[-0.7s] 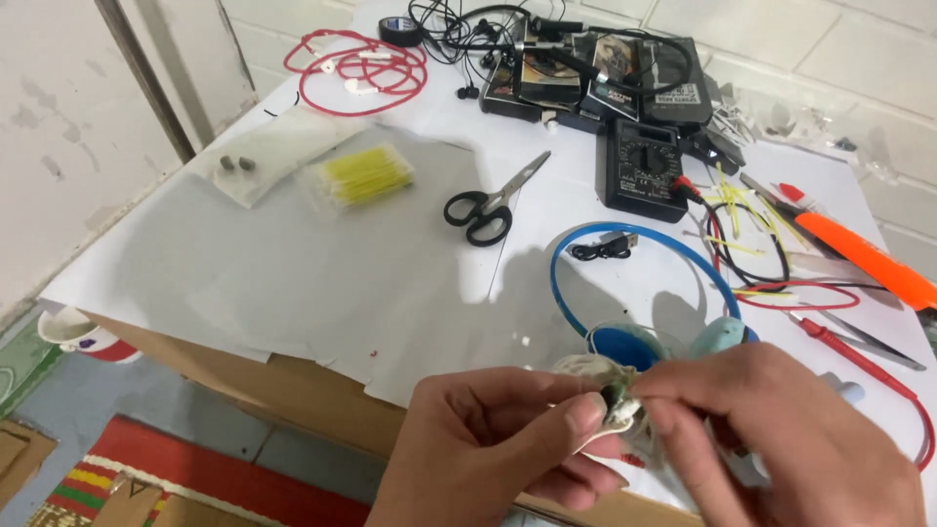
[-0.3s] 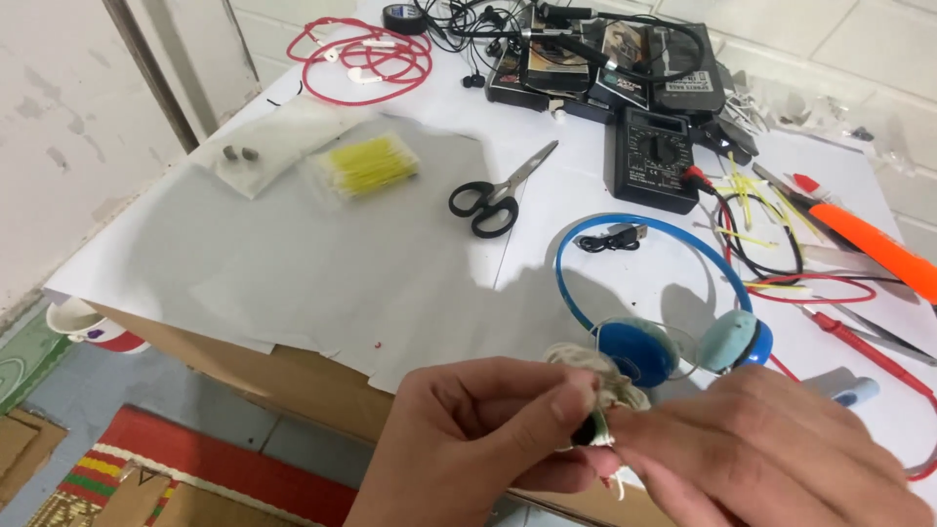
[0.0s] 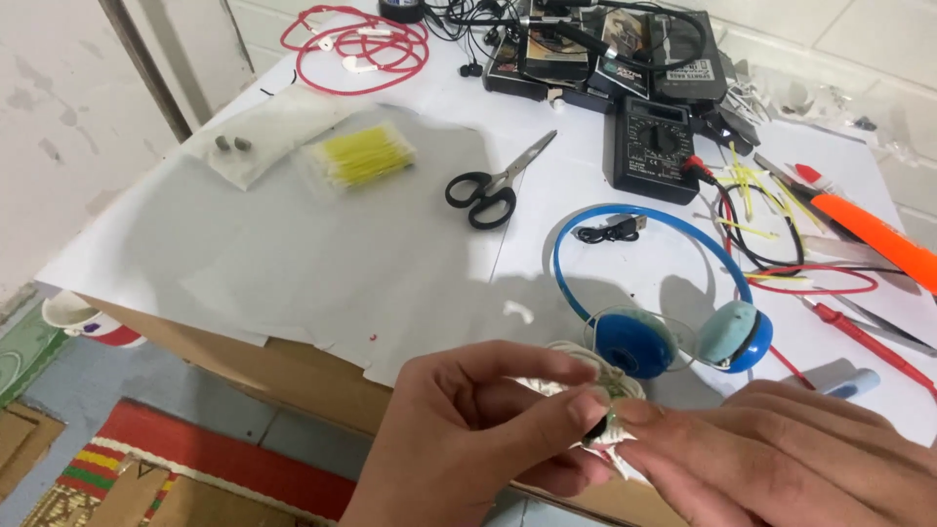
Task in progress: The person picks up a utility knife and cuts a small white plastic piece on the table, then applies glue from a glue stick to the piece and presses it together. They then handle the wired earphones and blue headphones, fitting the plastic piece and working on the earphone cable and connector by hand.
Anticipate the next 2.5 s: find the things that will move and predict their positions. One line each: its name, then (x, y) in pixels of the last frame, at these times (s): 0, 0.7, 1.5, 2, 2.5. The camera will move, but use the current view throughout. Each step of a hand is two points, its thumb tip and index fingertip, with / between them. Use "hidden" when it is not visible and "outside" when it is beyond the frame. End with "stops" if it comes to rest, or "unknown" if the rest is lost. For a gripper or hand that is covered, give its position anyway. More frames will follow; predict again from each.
small white plastic casing: (609, 427) (620, 431) (570, 477) (515, 470) (504, 480)
small green circuit board with black disc: (599, 425) (628, 416) (708, 486) (700, 486) (721, 456)
left hand: (587, 404)/(593, 385) (591, 414)/(627, 381) (564, 518)/(589, 458) (509, 487)/(528, 456) (510, 506)/(508, 479)
right hand: (634, 461)/(635, 403) (674, 460)/(660, 435) (766, 514)/(784, 470) (644, 473)/(709, 432) (680, 438)/(716, 435)

